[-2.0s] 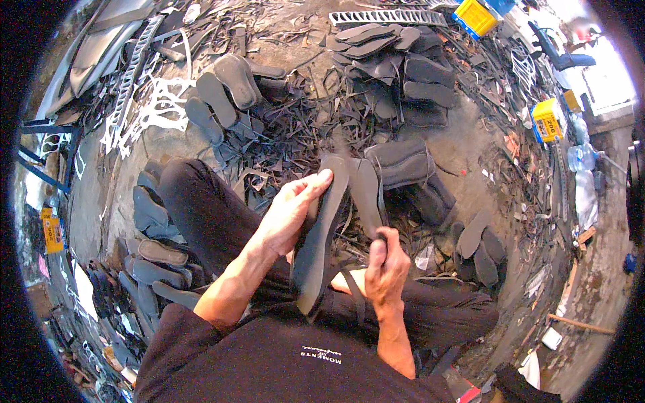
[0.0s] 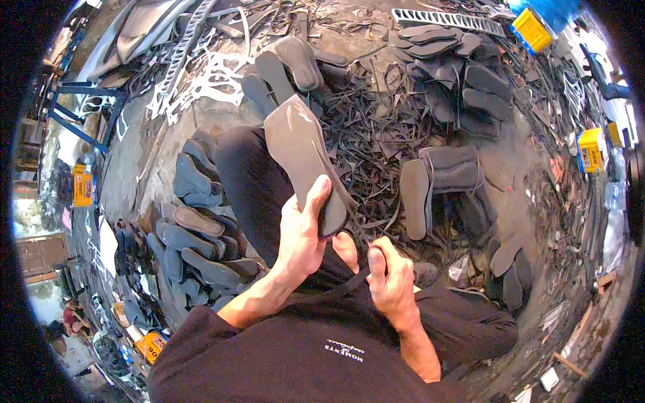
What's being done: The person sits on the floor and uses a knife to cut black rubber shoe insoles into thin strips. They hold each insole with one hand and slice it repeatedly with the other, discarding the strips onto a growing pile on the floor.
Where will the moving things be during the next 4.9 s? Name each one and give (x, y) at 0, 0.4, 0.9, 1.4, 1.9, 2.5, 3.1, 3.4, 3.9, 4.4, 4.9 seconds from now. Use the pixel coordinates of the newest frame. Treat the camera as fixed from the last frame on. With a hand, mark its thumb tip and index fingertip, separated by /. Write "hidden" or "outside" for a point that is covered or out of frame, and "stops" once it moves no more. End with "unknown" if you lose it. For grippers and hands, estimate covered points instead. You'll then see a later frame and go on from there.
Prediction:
long knife with black handle: (361, 230) (341, 105) (368, 216) (413, 144) (386, 166) (358, 222) (419, 141) (425, 186) (451, 173) (417, 225) (408, 205)
black rubber insole with white mark: (305, 163) (332, 179) (329, 193) (343, 219) (357, 282) (296, 141) (294, 111) (286, 77) stops
black rubber insole: (414, 198) (414, 198) (414, 198) (414, 198) (414, 198) (414, 198) (414, 198) (415, 182) (434, 169) (434, 124) (428, 128)
left hand: (322, 180)/(327, 187) (339, 209)/(346, 214) (330, 140)/(335, 152) (376, 205)/(372, 191) (375, 267)/(367, 251) (315, 157)/(312, 155) (308, 141)/(305, 132) (323, 118)/(326, 122) (415, 188)/(404, 194) (395, 130)/(392, 139) (392, 130)/(389, 139)
right hand: (368, 250)/(370, 252) (350, 141)/(343, 161) (378, 237)/(370, 238) (425, 199)/(405, 219) (418, 211)/(396, 234) (370, 249)/(369, 255) (403, 174)/(405, 184) (406, 206)/(433, 197) (422, 194)/(424, 197) (420, 264)/(415, 267) (417, 247)/(415, 249)

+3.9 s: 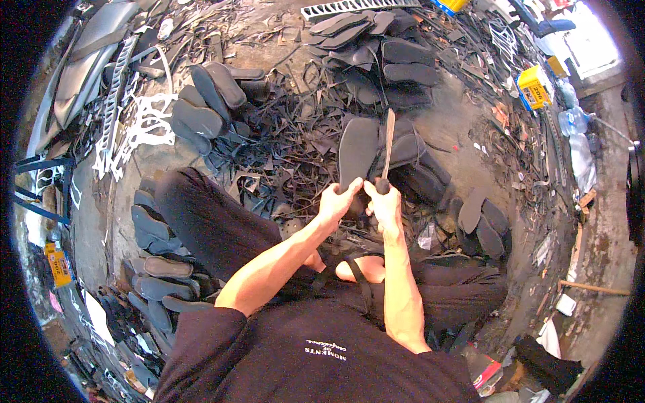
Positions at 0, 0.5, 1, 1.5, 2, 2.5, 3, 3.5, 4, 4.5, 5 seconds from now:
long knife with black handle: (388, 153) (363, 215) (347, 199) (343, 192) (333, 169) (383, 114) (340, 201) (370, 133) (327, 184) (337, 196) (344, 210)
black rubber insole: (357, 159) (304, 130) (280, 141) (260, 142) (275, 153) (333, 189) (275, 206) (283, 242) (303, 285) (263, 140) (272, 140)
left hand: (356, 179)/(348, 188) (310, 132)/(314, 141) (306, 135)/(308, 143) (298, 144)/(292, 139) (319, 155)/(319, 151) (354, 215)/(348, 203) (286, 147)/(298, 155) (333, 222)/(330, 206) (343, 272)/(340, 256) (293, 163)/(287, 154) (291, 157)/(296, 155)
right hand: (365, 182)/(368, 184) (377, 252)/(376, 255) (368, 237)/(369, 238) (355, 221)/(357, 230) (350, 204)/(351, 209) (376, 139)/(359, 152) (348, 227)/(344, 228) (388, 181)/(372, 207) (366, 213)/(356, 235) (350, 212)/(346, 224) (354, 241)/(352, 245)

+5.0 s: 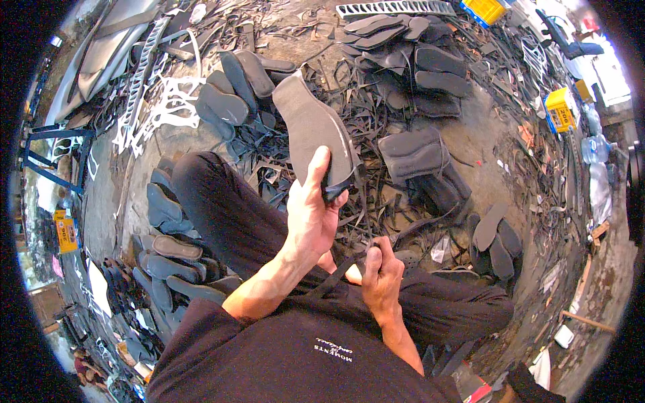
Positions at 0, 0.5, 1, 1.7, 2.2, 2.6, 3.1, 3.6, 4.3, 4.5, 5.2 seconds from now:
long knife with black handle: (365, 214) (360, 205) (368, 182) (383, 159) (373, 229) (352, 215) (449, 128) (414, 144) (464, 163) (465, 164) (457, 165)
black rubber insole: (314, 136) (311, 137) (337, 158) (340, 205) (325, 255) (328, 276) (292, 124) (371, 152) (207, 95) stops
black rubber insole: (416, 163) (416, 163) (416, 163) (416, 163) (416, 163) (416, 163) (416, 163) (416, 163) (416, 163) (415, 155) (402, 153)
black rubber insole: (410, 142) (410, 142) (410, 142) (410, 142) (410, 142) (410, 142) (410, 142) (410, 142) (410, 142) (410, 136) (429, 146)
left hand: (320, 154)/(325, 153) (318, 157)/(325, 155) (342, 193)/(344, 187) (331, 214)/(337, 206) (338, 204)/(348, 221) (378, 269)/(384, 260) (267, 129)/(269, 131) (346, 223)/(344, 186) (362, 136)/(360, 133) (395, 158)/(385, 128) (359, 123)/(378, 104)
right hand: (371, 246)/(368, 249) (369, 238)/(367, 242) (377, 198)/(374, 209) (351, 230)/(356, 212) (390, 265)/(389, 258) (412, 247)/(423, 264) (467, 166)/(433, 200) (377, 177)/(380, 181) (442, 175)/(433, 174) (442, 175)/(433, 176) (438, 173)/(424, 170)

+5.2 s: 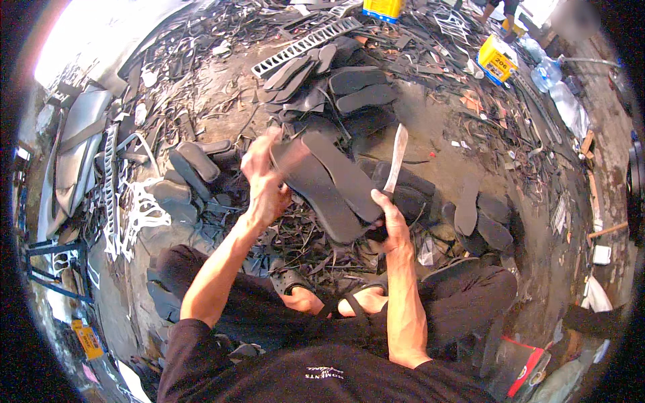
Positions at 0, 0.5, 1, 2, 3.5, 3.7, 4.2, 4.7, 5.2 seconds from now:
long knife with black handle: (394, 173) (338, 186) (299, 282) hidden (286, 215) (292, 256) (298, 257) (289, 231) (292, 221)
black rubber insole: (312, 196) (206, 233) (184, 266) (192, 279) (182, 239) (187, 239) (197, 236) (237, 239) (254, 245)
black rubber insole: (344, 175) (235, 201) (197, 230) (255, 224) (253, 247) stops
left hand: (284, 180)/(290, 157) (234, 211)/(236, 212) (206, 243)/(222, 243) (221, 268)/(233, 262) (205, 241)/(208, 233) (213, 235)/(220, 230) (238, 241)/(241, 232) (269, 261)/(278, 253) (281, 280)/(291, 266)
right hand: (377, 190)/(366, 192) (337, 233)/(351, 224) (318, 311)/(323, 300) (251, 223)/(245, 214) (304, 269)/(312, 267) (306, 286)/(315, 279) (312, 284)/(318, 277) (310, 274)/(317, 267) (315, 267)/(317, 256)

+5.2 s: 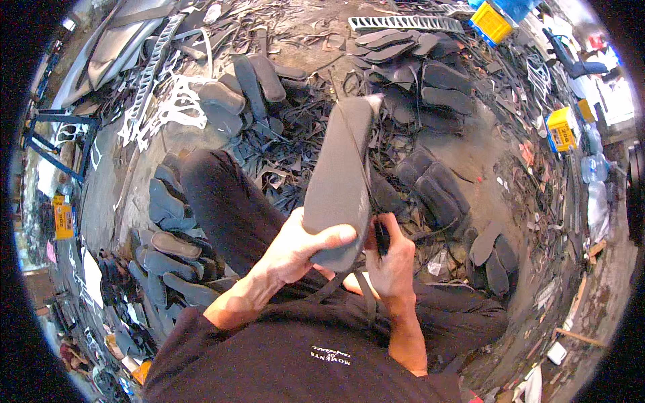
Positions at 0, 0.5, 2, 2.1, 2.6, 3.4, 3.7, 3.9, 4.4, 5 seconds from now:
long knife with black handle: (365, 176) (397, 169) (350, 214) (381, 174) (436, 181) hidden hidden hidden (431, 151) (371, 209)
black rubber insole: (341, 183) (356, 207) (363, 294) (362, 285) (401, 177) (150, 113) (154, 195) (163, 193) stops
black rubber insole: (387, 193) (387, 193) (387, 193) (387, 193) (387, 193) (379, 180) (361, 177) (382, 179) (345, 146) (349, 181)
left hand: (350, 232)/(353, 221) (345, 222)/(351, 222) (399, 267)/(390, 279) (400, 255)/(394, 255) (357, 240)/(364, 200) (172, 139)/(178, 140) (162, 197)/(167, 196) (167, 182)/(168, 178) (314, 130)/(377, 138) (351, 175)/(357, 184)
right hand: (367, 231)/(373, 221) (358, 238)/(368, 216) (395, 224)/(406, 247) (414, 209)/(405, 235) (391, 217)/(392, 205) (382, 202)/(400, 192) (360, 208)/(382, 180) (377, 206)/(405, 180) (441, 185)/(388, 188) (385, 243)/(386, 245)

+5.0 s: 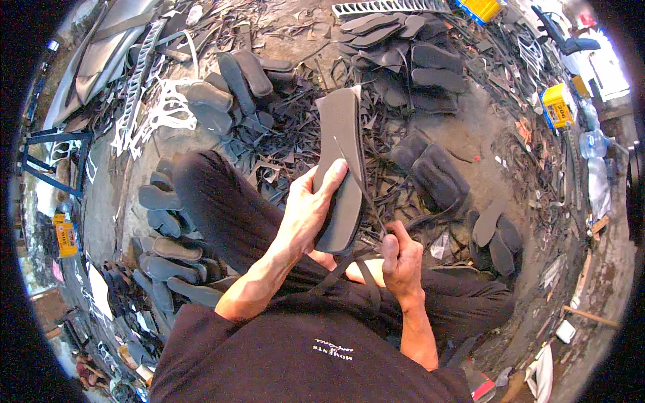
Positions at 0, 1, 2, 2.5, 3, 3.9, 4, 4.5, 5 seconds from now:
long knife with black handle: (367, 196) (365, 232) (434, 124) (319, 205) (278, 176) (351, 196) (356, 197) (362, 205) (354, 194)
black rubber insole: (341, 169) (318, 245) (284, 108) (239, 154) (243, 181) (307, 207) (312, 216) (280, 231) (278, 235)
left hand: (343, 163)/(350, 172) (333, 196)/(348, 203) (252, 144)/(258, 140) (267, 163)/(279, 167) (274, 200)/(282, 201) (303, 143)/(314, 150) (317, 153)/(323, 159) (328, 215)/(331, 196) (329, 227)/(330, 206)
right hand: (383, 230)/(385, 232) (381, 263)/(382, 254) (448, 162)/(419, 196) (337, 244)/(341, 242) (297, 202)/(306, 211) (361, 236)/(359, 237) (365, 230)/(362, 233) (388, 227)/(385, 244) (394, 236)/(391, 251)

